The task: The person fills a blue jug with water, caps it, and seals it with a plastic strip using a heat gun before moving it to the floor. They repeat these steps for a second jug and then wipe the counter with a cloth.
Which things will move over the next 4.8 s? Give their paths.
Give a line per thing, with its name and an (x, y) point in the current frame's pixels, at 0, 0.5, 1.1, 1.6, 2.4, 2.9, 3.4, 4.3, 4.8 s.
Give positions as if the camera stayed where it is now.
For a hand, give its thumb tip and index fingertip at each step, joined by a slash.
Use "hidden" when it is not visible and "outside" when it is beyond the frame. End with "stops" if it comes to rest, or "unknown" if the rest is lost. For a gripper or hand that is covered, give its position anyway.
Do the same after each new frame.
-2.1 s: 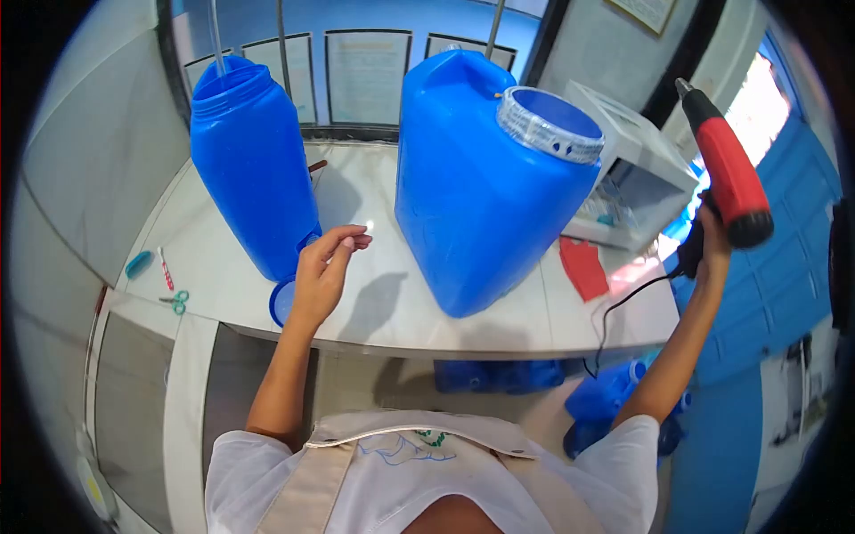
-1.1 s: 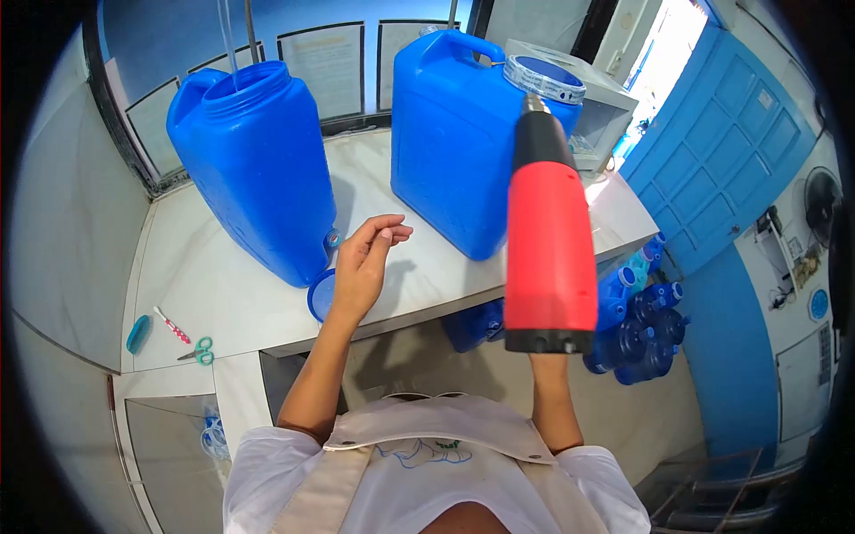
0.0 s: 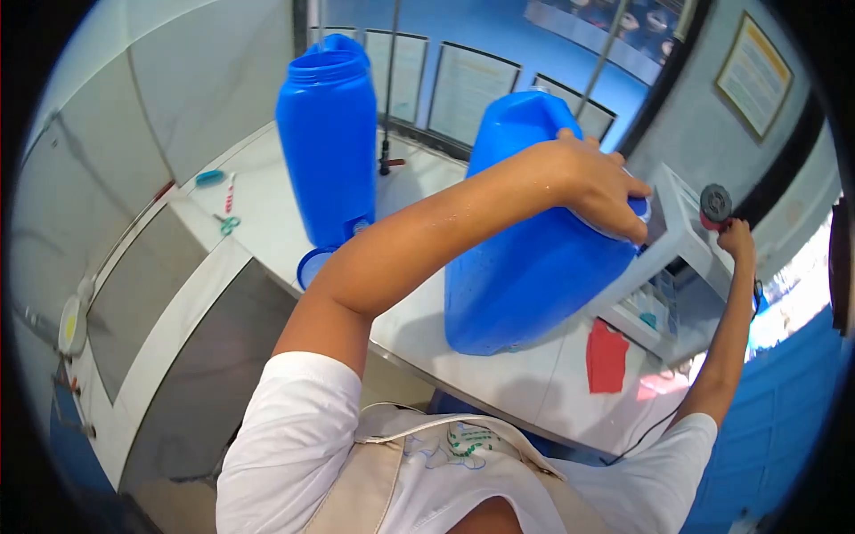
blue water jug: (534, 260) (534, 260) (525, 240) (522, 260) outside outside (436, 519) outside outside
left hand: (640, 243)/(640, 189) (619, 161)/(625, 151) (576, 149)/(583, 128) (571, 150)/(573, 137) outside outside (413, 514)/(412, 511) outside outside
right hand: (728, 233)/(728, 226) (722, 229)/(737, 211) (550, 338)/(527, 325) (551, 359)/(528, 346) outside outside outside outside outside

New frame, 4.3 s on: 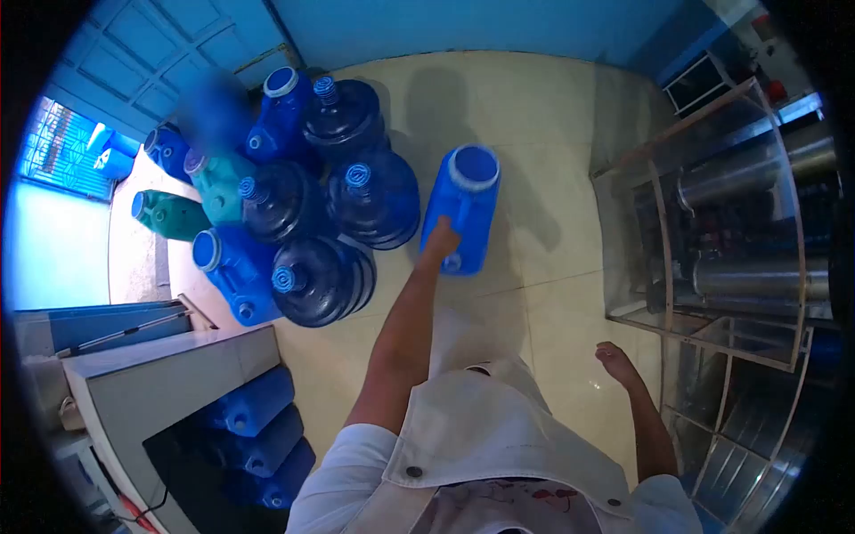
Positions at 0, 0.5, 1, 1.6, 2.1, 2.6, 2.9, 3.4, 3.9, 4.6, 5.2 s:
left hand: (460, 235)/(450, 222) (328, 452)/(325, 436) outside unknown
right hand: (599, 351)/(598, 349) (465, 387)/(465, 373) outside unknown

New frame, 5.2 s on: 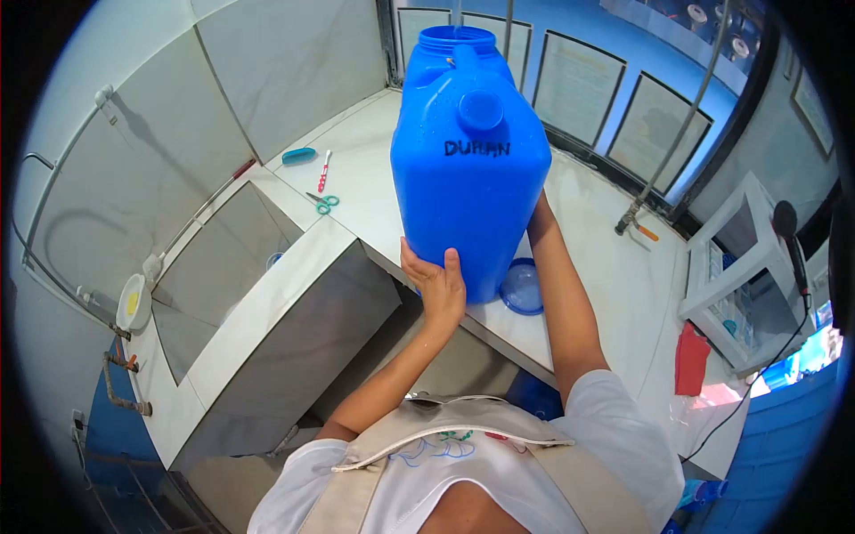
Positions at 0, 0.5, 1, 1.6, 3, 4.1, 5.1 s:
blue water jug: (468, 167) (488, 189) stops
red and black heat gun: (788, 234) (788, 234) (788, 234) (788, 234) (788, 234) (778, 272) (708, 284)
small plastic seal strip: hidden hidden hidden (741, 307) (751, 277) (496, 113) (499, 106)
left hand: (456, 249)/(404, 242) (621, 287)/(598, 258) (702, 342)/(705, 337) (728, 330)/(724, 326) (770, 290)/(765, 295) (544, 113)/(522, 100) (526, 138)/(500, 70)
right hand: (531, 139)/(500, 135) (702, 303)/(696, 302) (747, 335)/(751, 333) (754, 323)/(753, 319) (784, 283)/(780, 277) (757, 334)/(749, 285) (686, 358)/(679, 307)

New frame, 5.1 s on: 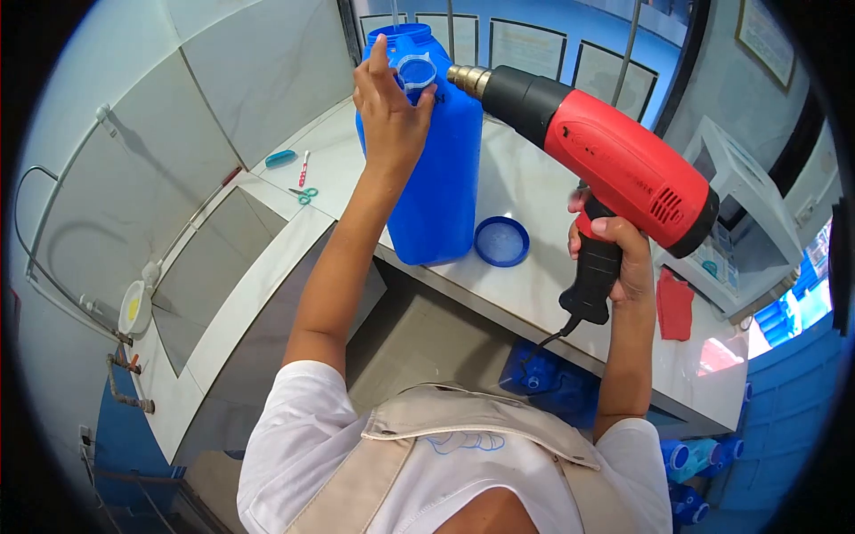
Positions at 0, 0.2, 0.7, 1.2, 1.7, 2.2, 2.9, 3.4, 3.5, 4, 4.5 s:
blue water jug: (434, 160) (434, 160) (434, 160) (434, 160) (434, 160) (434, 160) (422, 136) (413, 135) (401, 135) (369, 123) (390, 121)
red and black heat gun: (601, 154) (596, 133) (605, 130) (581, 158) (650, 138) (772, 168) (758, 177) stops
left hand: (433, 87)/(389, 39) (436, 88)/(375, 44) (432, 91)/(365, 52) (414, 114)/(372, 55) (451, 88)/(425, 40) (501, 92)/(469, 51) (428, 143)/(373, 157) (390, 138)/(352, 145) (365, 140)/(332, 147) (286, 109)/(296, 103) (308, 80)/(315, 80)
right hand: (603, 225)/(587, 187) (600, 206)/(581, 178) (611, 203)/(590, 174) (585, 227)/(566, 207) (647, 199)/(634, 183) (773, 187)/(777, 180) (557, 45)/(536, 51) (442, 70)/(420, 80) (446, 67)/(425, 76) (445, 101)/(457, 101) (482, 90)/(470, 98)

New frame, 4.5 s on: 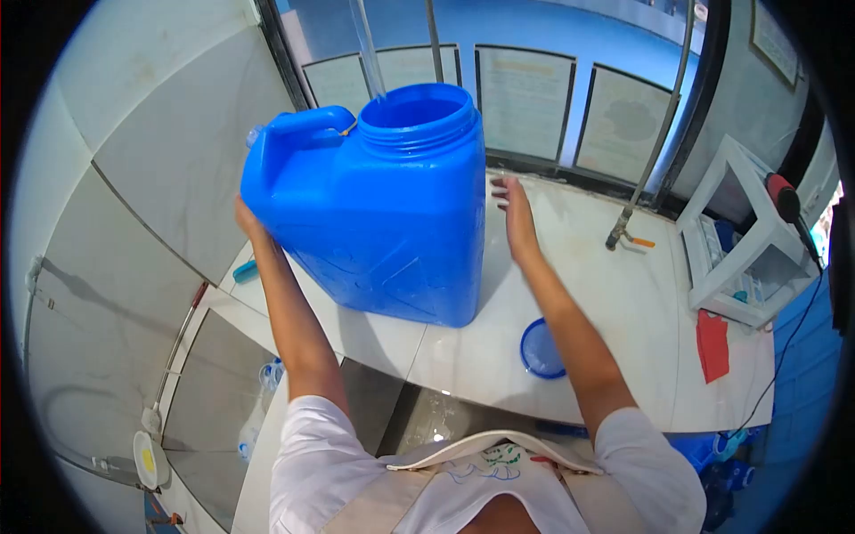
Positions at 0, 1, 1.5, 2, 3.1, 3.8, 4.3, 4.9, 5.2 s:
blue water jug: (374, 214) (397, 212) stops
round blue jug lid: (541, 348) (541, 348) (541, 348) (541, 348) (515, 326) (418, 369) (500, 323) (501, 330) (486, 351)
red cloth: (713, 346) (713, 346) (713, 346) (713, 346) (713, 346) (713, 346) (713, 346) (664, 335) (652, 267)
left hand: (254, 185)/(262, 179) (318, 207)/(311, 194) (363, 319)/(346, 303) (469, 351)/(475, 340) (495, 342)/(497, 345) (414, 399)/(414, 390) (505, 356)/(505, 348) (506, 354)/(504, 349) (491, 378)/(488, 371)
right hand: (514, 177)/(491, 183) (475, 187)/(469, 192) (445, 168)/(437, 183) (559, 314)/(559, 314) (583, 305)/(574, 297) (462, 174)/(457, 175) (641, 263)/(639, 250) (658, 341)/(671, 322) (641, 260)/(658, 253)

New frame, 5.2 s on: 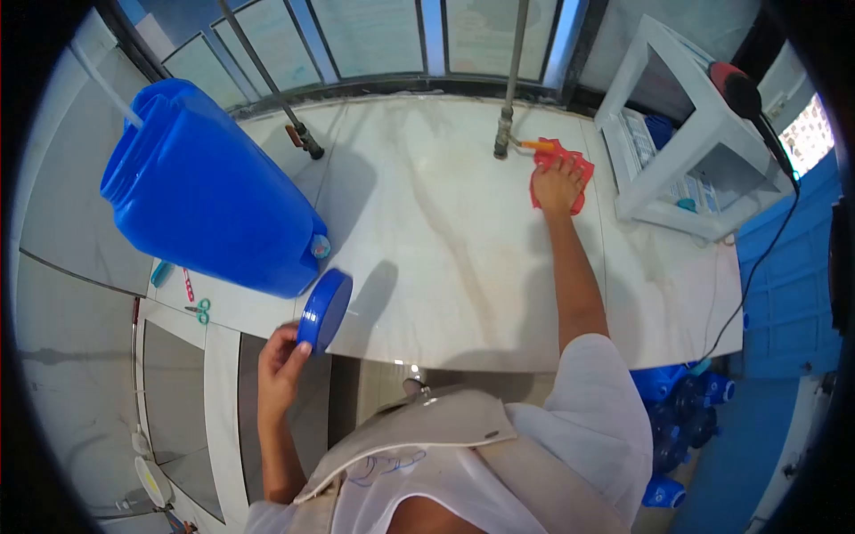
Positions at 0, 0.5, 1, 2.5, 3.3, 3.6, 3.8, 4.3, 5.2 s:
round blue jug lid: (325, 311) (335, 303) (302, 313) (282, 497) (293, 498) (264, 518) (254, 522) (227, 468) (291, 362)
red cloth: (561, 174) (504, 198) (362, 132) (302, 402) (517, 380) (274, 402) (231, 420) (441, 261) (431, 212)
red valve lever: (294, 136) (294, 136) (294, 136) hidden hidden hidden hidden hidden (309, 153)
left hand: (310, 348)/(308, 340) (309, 334)/(305, 328) (287, 346)/(283, 343) (277, 526)/(271, 518) (285, 523)/(281, 516) outside/(260, 533) outside (227, 494)/(224, 488) (296, 397)/(291, 387)
right hand: (542, 166)/(566, 156) (482, 201)/(497, 180) (352, 144)/(350, 128) (303, 381)/(286, 374) (522, 325)/(523, 305) (285, 363)/(279, 352) (239, 371)/(224, 361) (447, 188)/(447, 168) (329, 160)/(323, 137)

